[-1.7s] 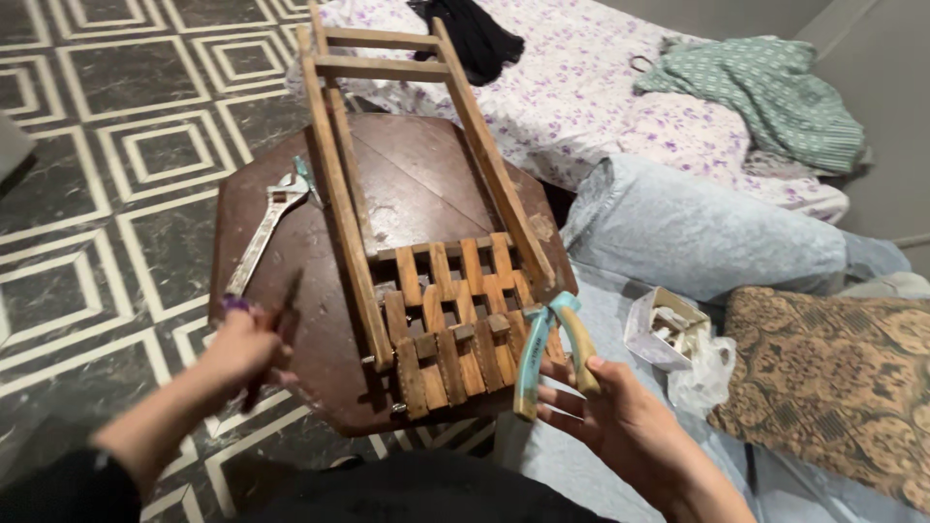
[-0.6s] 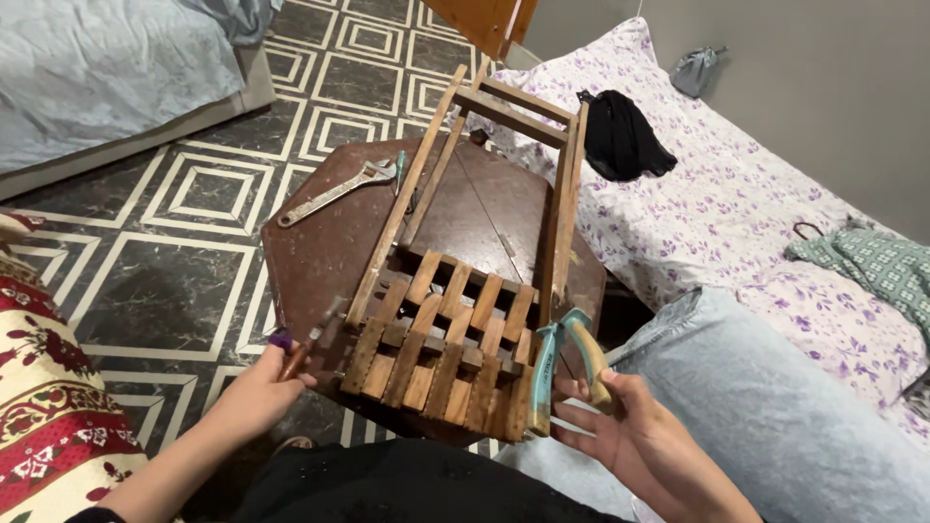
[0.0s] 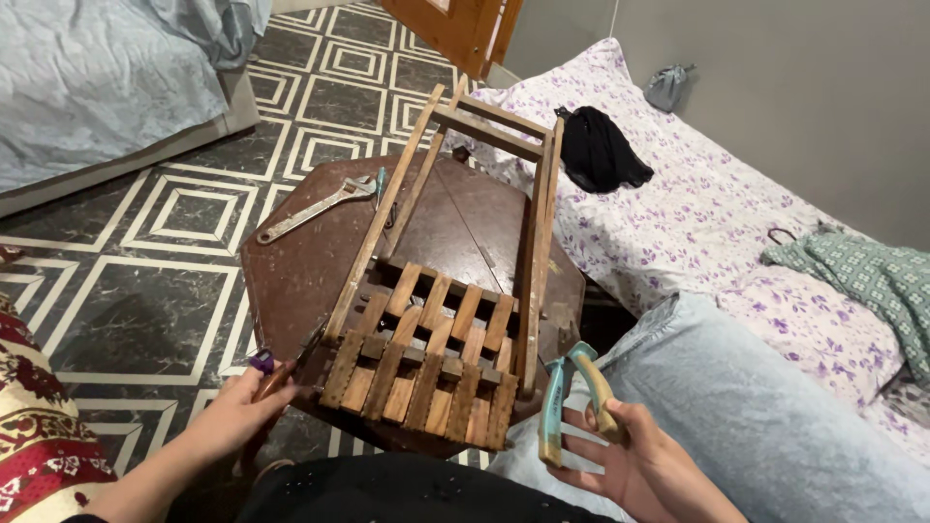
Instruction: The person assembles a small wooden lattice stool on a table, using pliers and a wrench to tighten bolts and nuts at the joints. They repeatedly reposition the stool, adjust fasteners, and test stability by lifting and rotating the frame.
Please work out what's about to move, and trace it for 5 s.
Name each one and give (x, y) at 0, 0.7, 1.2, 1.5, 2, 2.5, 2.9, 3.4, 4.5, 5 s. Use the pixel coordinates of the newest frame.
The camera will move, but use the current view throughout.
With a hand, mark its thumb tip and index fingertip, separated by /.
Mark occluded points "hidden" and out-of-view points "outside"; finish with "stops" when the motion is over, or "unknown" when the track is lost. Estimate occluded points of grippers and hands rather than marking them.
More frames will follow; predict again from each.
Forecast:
teal and yellow handled pliers: (571, 375) (575, 441) (570, 431) (585, 420) (647, 381) (531, 343) (549, 329) (550, 325) (557, 373) (558, 377)
red handled pliers: (285, 375) (289, 377) (289, 381) (281, 379) (236, 371) (192, 288) (186, 271) (192, 252) (195, 251) (197, 264)
left hand: (296, 390)/(287, 376) (297, 370)/(297, 381) (292, 378)/(294, 388) (277, 383)/(271, 398) (221, 352)/(222, 360) (218, 252)/(221, 261) (215, 258)/(222, 263) (223, 261)/(229, 266) (218, 270)/(225, 271) (213, 273)/(219, 271)
right hand: (618, 390)/(585, 406) (626, 478)/(591, 482) (620, 453)/(595, 461) (649, 418)/(616, 426) (688, 363)/(678, 339) (557, 361)/(559, 313) (576, 331)/(560, 296) (580, 316)/(552, 325) (573, 417)/(604, 372) (571, 419)/(605, 376)

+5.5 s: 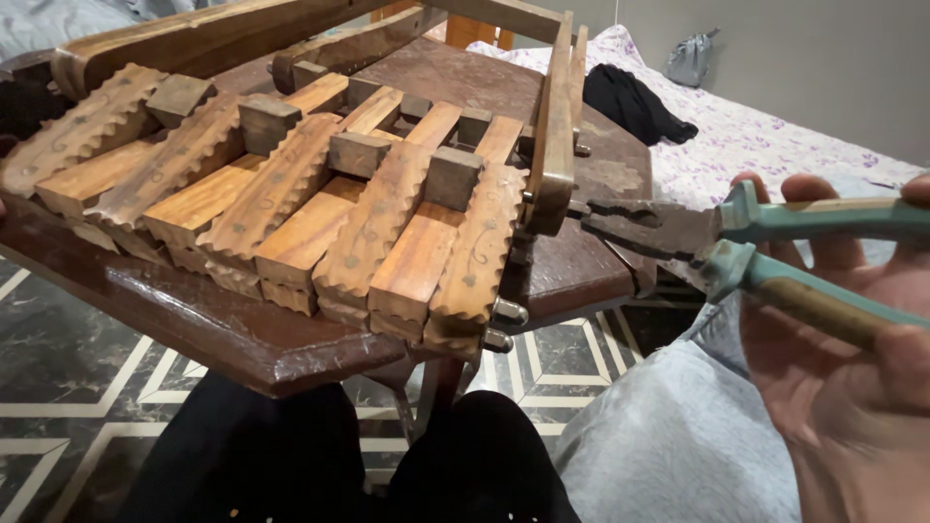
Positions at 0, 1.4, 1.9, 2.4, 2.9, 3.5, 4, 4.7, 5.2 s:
teal and yellow handled pliers: (763, 244) (658, 300) (722, 335) (801, 351) (802, 322) (713, 255) (665, 226) (585, 197) (611, 230)
red handled pliers: (20, 110) (35, 76) (58, 83) (51, 68) (44, 54) (50, 59) (20, 56) outside (8, 46)
brown octagonal wooden table: (363, 189) (354, 165) (366, 184) (308, 148) stops
left hand: (52, 131)/(77, 142) (30, 84)/(66, 93) (67, 78)/(92, 86) (47, 61)/(65, 70) (47, 64)/(53, 75) (44, 76)/(54, 80) (29, 67)/(27, 75) outside/(7, 62) (8, 41)/(24, 76)
right hand: (879, 307)/(903, 195) (604, 244)/(616, 269) (674, 328)/(684, 329) (795, 265)/(785, 269) (906, 227)/(873, 220) (833, 196)/(794, 206) (813, 186)/(762, 186) (702, 196)/(626, 180) (761, 199)/(655, 172)

